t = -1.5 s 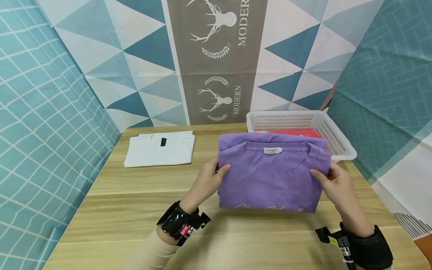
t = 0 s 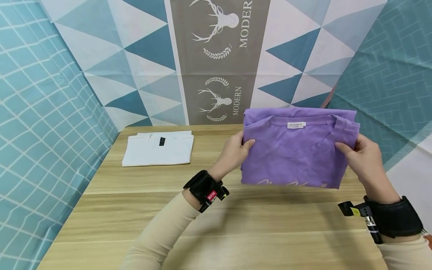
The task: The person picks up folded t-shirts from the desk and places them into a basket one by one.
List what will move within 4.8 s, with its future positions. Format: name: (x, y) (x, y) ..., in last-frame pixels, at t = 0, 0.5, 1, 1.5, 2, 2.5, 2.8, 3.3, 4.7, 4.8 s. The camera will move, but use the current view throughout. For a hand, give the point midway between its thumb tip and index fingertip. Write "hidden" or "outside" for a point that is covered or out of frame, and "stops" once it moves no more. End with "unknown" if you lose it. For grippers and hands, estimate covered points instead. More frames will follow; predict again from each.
folded purple t-shirt: (297, 149) (304, 142) (309, 134) (312, 126) (308, 122) (304, 123) (302, 127) (303, 131) (300, 138) (300, 138)
left hand: (251, 140) (258, 131) (265, 125) (269, 118) (267, 116) (265, 118) (264, 123) (266, 129) (265, 141) (265, 142)
right hand: (339, 140) (346, 132) (350, 124) (351, 115) (346, 111) (341, 112) (337, 116) (338, 123) (332, 136) (331, 138)

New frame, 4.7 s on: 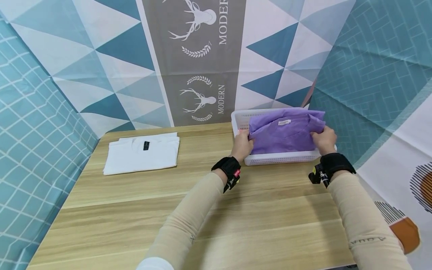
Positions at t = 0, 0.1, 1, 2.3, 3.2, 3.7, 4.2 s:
folded purple t-shirt: (285, 133) (285, 134) (282, 134) (273, 137) stops
left hand: (251, 139) (250, 140) (251, 139) (251, 138) (257, 151) stops
right hand: (315, 130) (314, 131) (307, 142) (304, 140) (308, 148) (310, 147) (312, 144)

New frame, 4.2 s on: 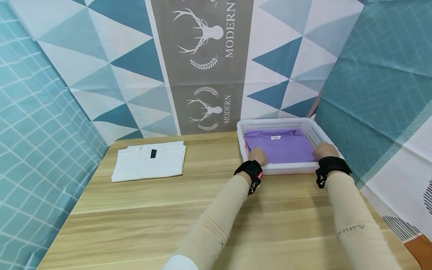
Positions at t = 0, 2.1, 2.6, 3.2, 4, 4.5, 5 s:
left hand: (261, 160) (266, 168) (260, 158) (228, 153) (153, 179) (127, 190) (111, 185)

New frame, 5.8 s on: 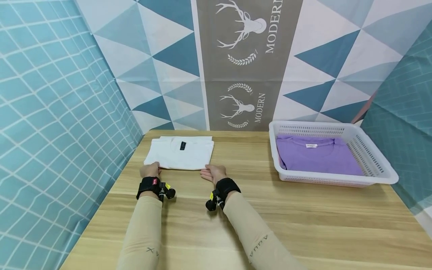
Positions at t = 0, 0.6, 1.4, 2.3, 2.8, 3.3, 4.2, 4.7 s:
folded white t-shirt: (180, 153) (180, 156) (185, 172) (188, 180) (189, 181) (198, 194) (204, 212) (211, 214)
left hand: (151, 167) (150, 170) (153, 189) (141, 190) (148, 183) (156, 195) (161, 205) (168, 206)
right hand: (201, 167) (203, 170) (211, 190) (218, 185) (218, 181) (232, 195) (237, 199) (247, 200)

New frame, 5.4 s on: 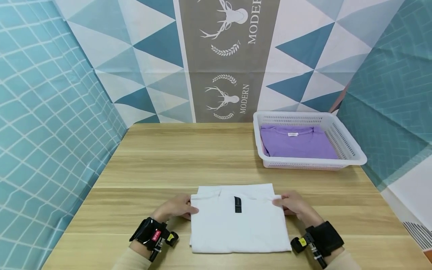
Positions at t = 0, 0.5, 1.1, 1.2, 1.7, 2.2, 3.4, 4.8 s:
folded white t-shirt: (238, 221) (240, 220) (238, 220) (238, 220) (238, 217) (238, 214) (241, 200) (257, 183)
left hand: (193, 212) (200, 207) (204, 200) (204, 199) (200, 198) (199, 197) (199, 190) (215, 174)
right hand: (273, 205) (269, 206) (265, 203) (265, 204) (267, 199) (268, 195) (275, 189) (296, 176)

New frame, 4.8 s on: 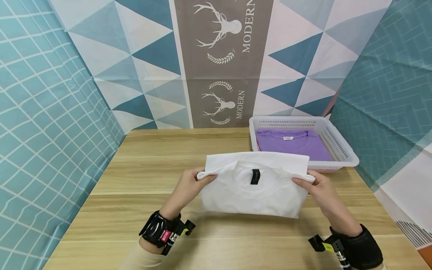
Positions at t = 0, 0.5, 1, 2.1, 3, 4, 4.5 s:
folded white t-shirt: (254, 185) (269, 176) (286, 166) (311, 139) (310, 137) (304, 142) (296, 145)
left hand: (212, 177) (227, 166) (244, 155) (269, 128) (273, 127) (271, 135) (269, 140)
right hand: (292, 177) (308, 170) (324, 160) (351, 128) (348, 126) unknown

